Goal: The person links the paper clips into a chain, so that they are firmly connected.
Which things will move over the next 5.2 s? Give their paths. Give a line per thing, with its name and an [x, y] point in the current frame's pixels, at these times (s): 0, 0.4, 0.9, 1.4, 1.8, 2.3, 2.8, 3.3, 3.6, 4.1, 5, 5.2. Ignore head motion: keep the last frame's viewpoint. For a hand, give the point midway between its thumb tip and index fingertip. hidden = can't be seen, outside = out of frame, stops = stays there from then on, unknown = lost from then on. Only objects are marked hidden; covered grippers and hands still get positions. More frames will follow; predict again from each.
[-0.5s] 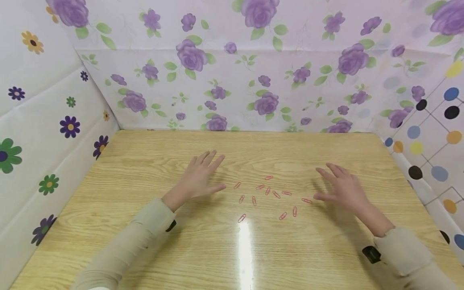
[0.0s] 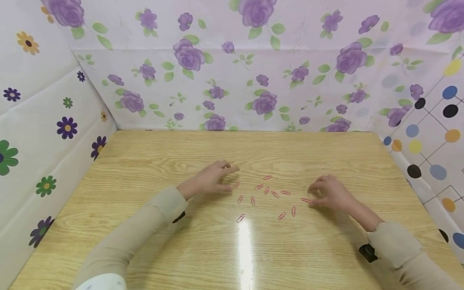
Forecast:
pink paper clip: [236, 185] [236, 185] [237, 185] [238, 181] [242, 178] [242, 177] [249, 182] [257, 184] [260, 184] stops
pink paper clip: [306, 200] [306, 200] [304, 204] [303, 203] [300, 196] [296, 190] [286, 188] [277, 185] [271, 184] stops
left hand: [233, 178] [237, 183] [236, 184] [237, 184] [241, 180] [241, 177] [248, 182] [255, 182] [258, 181] stops
right hand: [304, 197] [301, 201] [301, 202] [300, 201] [298, 197] [292, 190] [283, 188] [274, 185] [271, 185] [266, 186] [267, 182] [268, 183]

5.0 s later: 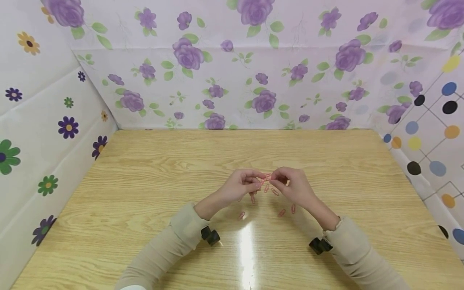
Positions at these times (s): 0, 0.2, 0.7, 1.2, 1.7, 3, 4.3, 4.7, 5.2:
right hand: [267, 180] [267, 180] [266, 181] [266, 181] [276, 182] [285, 191] [285, 190] [282, 188] [280, 183]

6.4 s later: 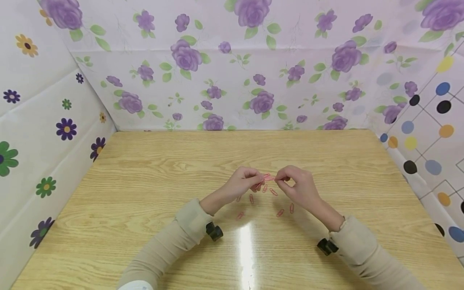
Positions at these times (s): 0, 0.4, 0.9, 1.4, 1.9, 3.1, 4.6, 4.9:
pink paper clip: [272, 178] [272, 179] [274, 178] [272, 181] [270, 183] [266, 182] [246, 174] [241, 172]
left hand: [260, 181] [258, 182] [257, 181] [258, 180] [262, 183] [258, 183] [238, 174] [234, 172]
right hand: [273, 178] [272, 179] [276, 179] [272, 181] [271, 182] [285, 194] [288, 206] [289, 207]

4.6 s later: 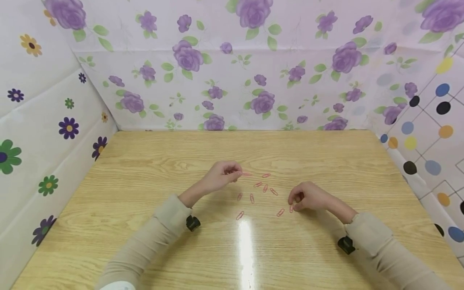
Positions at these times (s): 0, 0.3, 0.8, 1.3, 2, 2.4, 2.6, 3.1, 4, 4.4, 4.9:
pink paper clip: [246, 174] [242, 172] [241, 168] [241, 165] [241, 161] [241, 161] [242, 161] [245, 162] [247, 164] stops
pink paper clip: [291, 208] [290, 209] [287, 198] [275, 181] [266, 170] [259, 164] [257, 163] [251, 163] stops
left hand: [239, 174] [234, 172] [234, 169] [235, 166] [234, 162] [234, 162] [236, 162] [240, 163] stops
right hand: [288, 205] [290, 207] [283, 197] [274, 181] [266, 169] [260, 164] [258, 163] stops

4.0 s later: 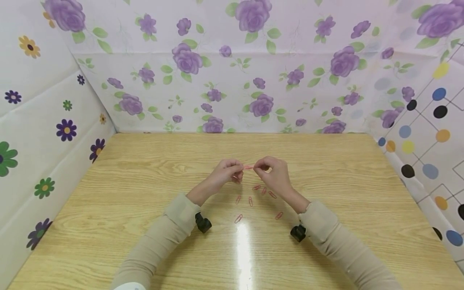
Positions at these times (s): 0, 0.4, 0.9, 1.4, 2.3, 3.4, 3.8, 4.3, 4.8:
right hand: [252, 167] [254, 167] [254, 168] [251, 169] [262, 172] [273, 201] [276, 213] [277, 216] [278, 211]

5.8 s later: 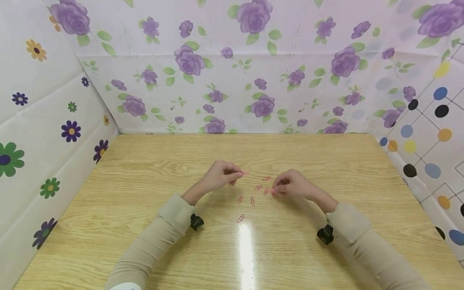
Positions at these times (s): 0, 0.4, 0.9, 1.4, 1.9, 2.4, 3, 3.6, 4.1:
pink paper clip: [271, 191] [268, 185] [262, 177] [255, 173] [253, 174] stops
right hand: [270, 188] [266, 182] [262, 178] [257, 174] [253, 176] [254, 179] stops

